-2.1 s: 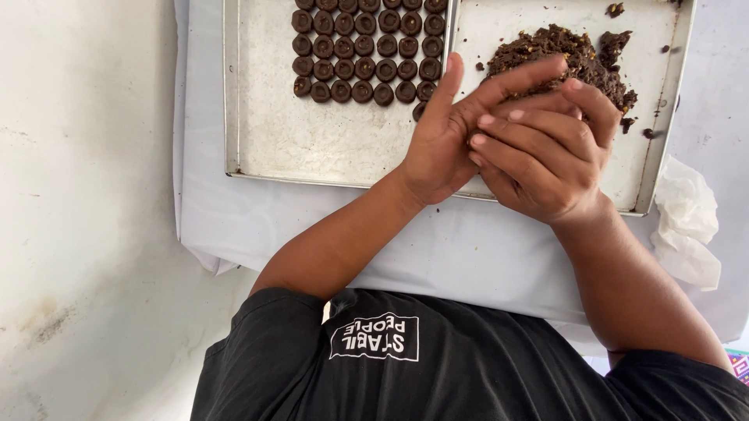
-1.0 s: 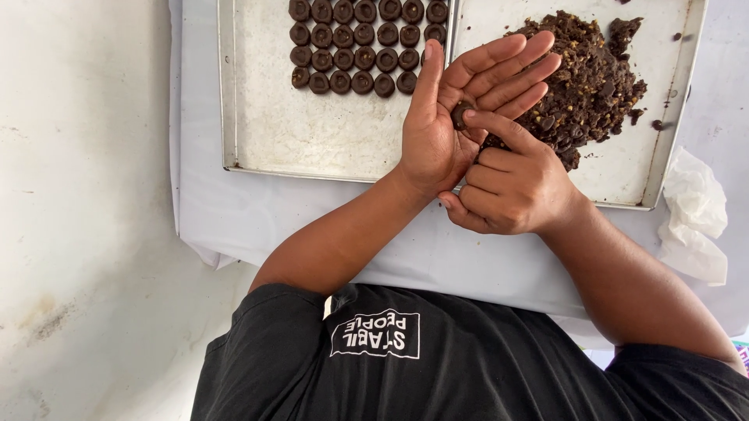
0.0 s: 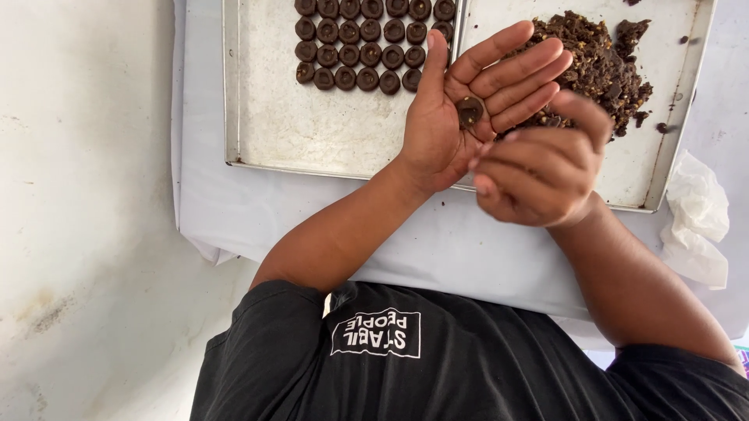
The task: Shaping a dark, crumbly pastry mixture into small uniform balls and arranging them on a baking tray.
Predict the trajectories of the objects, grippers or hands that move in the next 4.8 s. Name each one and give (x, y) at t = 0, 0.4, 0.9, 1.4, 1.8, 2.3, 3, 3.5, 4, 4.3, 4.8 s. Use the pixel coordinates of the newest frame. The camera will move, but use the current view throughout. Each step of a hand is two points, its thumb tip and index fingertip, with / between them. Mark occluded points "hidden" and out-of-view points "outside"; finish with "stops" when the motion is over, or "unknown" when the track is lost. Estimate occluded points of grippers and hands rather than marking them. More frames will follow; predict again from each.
dimpled chocolate dough ball: (469, 111) (477, 124) (478, 128) (513, 113) (561, 81) (555, 77) (544, 84) (536, 79) (390, 29) (386, 110) (397, 113)
left hand: (434, 34)/(530, 31) (436, 37)/(558, 31) (434, 39)/(558, 32) (515, 68)/(539, 48) (539, 99)/(543, 63) (535, 94)/(539, 65) (536, 97)/(540, 67) (525, 86)/(534, 57) (389, 44)/(386, 25) (379, 116)/(394, 96) (380, 125)/(393, 103)
right hand: (478, 177)/(480, 164) (498, 130)/(495, 112) (491, 132)/(496, 118) (532, 116)/(532, 102) (579, 93)/(588, 72) (572, 91)/(587, 67) (564, 101)/(570, 86) (544, 115)/(558, 84) (537, 114)/(565, 75) (539, 115)/(559, 82) (535, 117)/(546, 88)

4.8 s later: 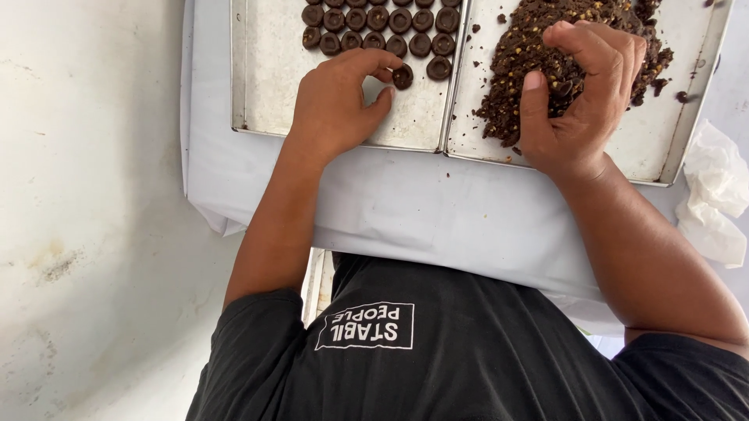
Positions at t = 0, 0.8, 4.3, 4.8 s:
dimpled chocolate dough ball: (403, 77) (407, 72) (413, 66) (413, 66)
left hand: (386, 90)/(399, 66) (384, 78)/(400, 67) (414, 93)/(421, 94) (419, 93)/(426, 94)

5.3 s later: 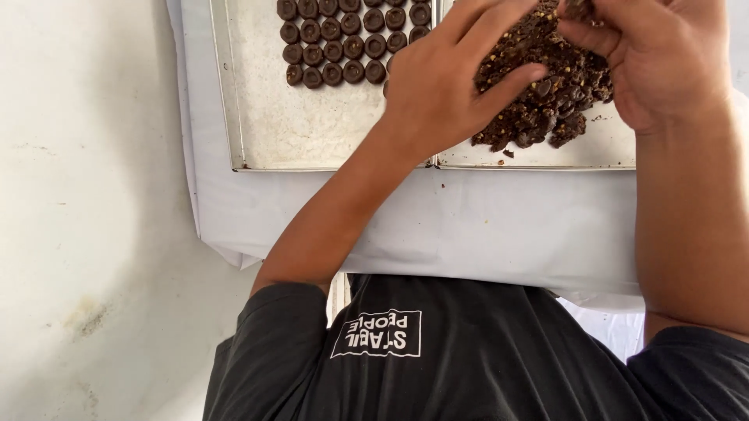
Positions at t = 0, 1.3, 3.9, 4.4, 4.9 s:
chocolate dough ball: (576, 8) (548, 32) hidden hidden hidden
left hand: (540, 65)/outside (539, 49)/(551, 10) (513, 119)/(536, 94) (717, 79)/outside (556, 60)/(605, 45)
right hand: outside (577, 34)/(564, 13) (565, 70)/(615, 11) (571, 213)/(522, 181) (530, 113)/(538, 59)

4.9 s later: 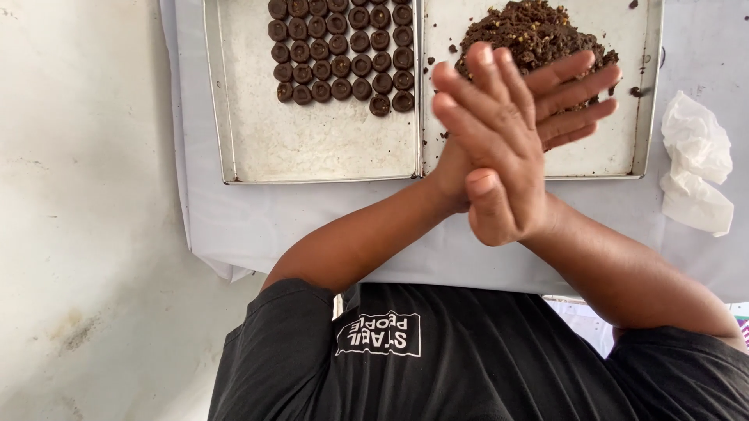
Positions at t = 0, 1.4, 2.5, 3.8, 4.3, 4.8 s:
chocolate dough ball: hidden hidden (497, 72) (504, 55) (496, 52) (496, 51)
left hand: (517, 82)/(564, 68) (520, 87)/(607, 56) (484, 48)/(525, 48) (496, 73)/(501, 40) (482, 60)/(500, 36) (486, 62)/(496, 32)
right hand: (494, 131)/(499, 82) (416, 198)/(372, 119) (582, 15)/(588, 57) (510, 65)/(524, 47) (546, 39)/(547, 32) (512, 58)/(521, 44)

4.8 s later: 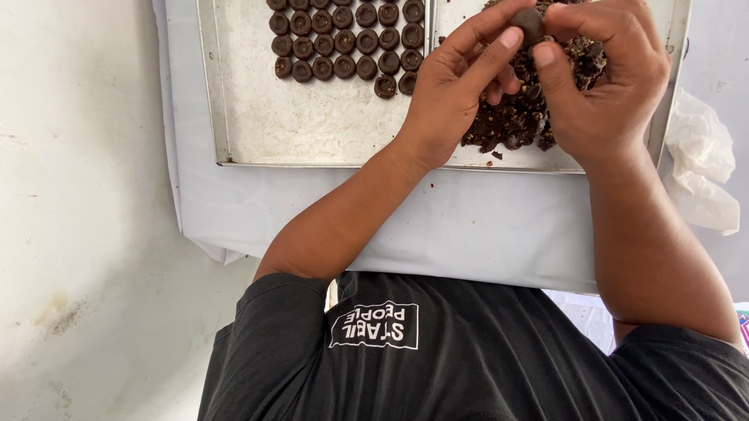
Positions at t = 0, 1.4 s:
right hand: (546, 35)/(556, 19) (551, 37)/(554, 36)

